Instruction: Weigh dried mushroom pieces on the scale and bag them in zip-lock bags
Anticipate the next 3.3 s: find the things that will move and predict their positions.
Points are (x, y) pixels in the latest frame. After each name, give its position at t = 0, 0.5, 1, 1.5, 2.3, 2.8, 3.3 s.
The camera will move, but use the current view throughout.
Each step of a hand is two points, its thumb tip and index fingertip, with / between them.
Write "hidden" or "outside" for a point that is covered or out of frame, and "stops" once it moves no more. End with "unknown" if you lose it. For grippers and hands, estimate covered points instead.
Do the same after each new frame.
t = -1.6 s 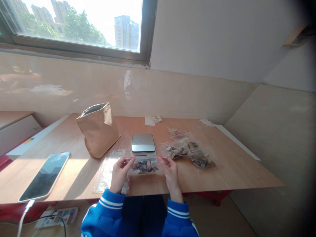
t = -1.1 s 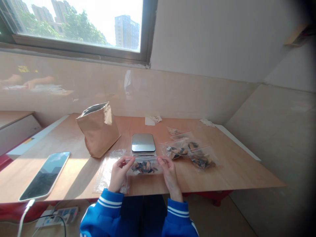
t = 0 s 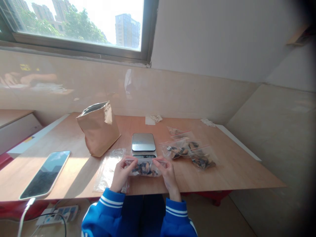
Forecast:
left hand: (137, 162)/(137, 161) (139, 163)/(139, 162) (139, 164)/(139, 163) (140, 163)/(140, 164) (141, 163)/(142, 163) stops
right hand: (155, 161)/(153, 162) (155, 163)/(153, 162) (153, 165)/(150, 163) (152, 163)/(152, 165) (148, 164)/(148, 164) (149, 161)/(147, 161) (146, 162)/(146, 162)

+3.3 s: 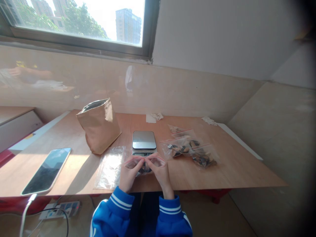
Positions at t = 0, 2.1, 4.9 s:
filled zip-lock bag of mushroom pieces: (145, 165) (161, 165) (183, 155)
left hand: (144, 161)/(144, 159) (118, 152)/(135, 154) unknown
right hand: (147, 160)/(146, 160) (187, 154)/(174, 155) unknown

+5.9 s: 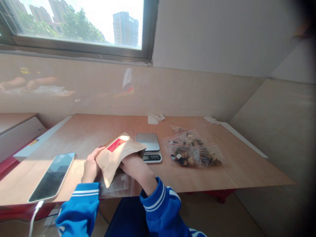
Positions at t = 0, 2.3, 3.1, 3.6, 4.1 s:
brown paper pouch with red label: (117, 155) (114, 148) stops
right hand: (116, 160)/(110, 152) (146, 141)/(144, 135) (155, 138)/(153, 136) (153, 138)/(148, 137) (157, 138)/(150, 141)

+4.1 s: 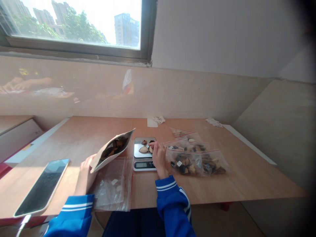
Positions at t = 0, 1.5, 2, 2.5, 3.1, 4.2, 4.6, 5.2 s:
brown paper pouch with red label: (111, 153) (111, 163) (109, 161) (105, 155) (108, 138) (100, 136) stops
handful of dried mushroom pieces: hidden hidden hidden (111, 148) (151, 129) (158, 136) (159, 139) (157, 139)
left hand: (98, 164)/(100, 157) (82, 164)/(83, 157) (89, 163)/(91, 155) (92, 163)/(96, 156) (98, 162)/(97, 161) (97, 161)/(95, 166) stops

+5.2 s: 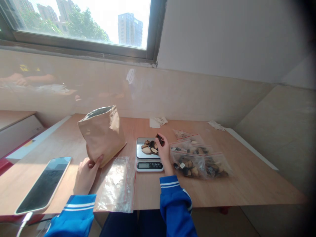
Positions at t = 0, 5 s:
handful of dried mushroom pieces: (159, 140) (153, 145)
right hand: (158, 138)/(158, 134) (149, 155)/(146, 154)

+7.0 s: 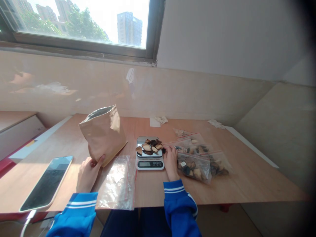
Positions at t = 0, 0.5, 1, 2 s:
small dark mushroom piece: (163, 151) (166, 143) (155, 153) (155, 152)
right hand: (168, 153)/(163, 148) (166, 149)/(165, 146) (156, 156)/(154, 155) (164, 153)/(160, 151)

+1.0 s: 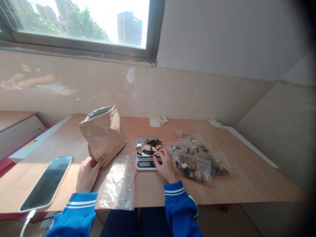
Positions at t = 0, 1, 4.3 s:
right hand: (156, 156)/(154, 155) (164, 153)/(160, 151) (143, 167)/(138, 155)

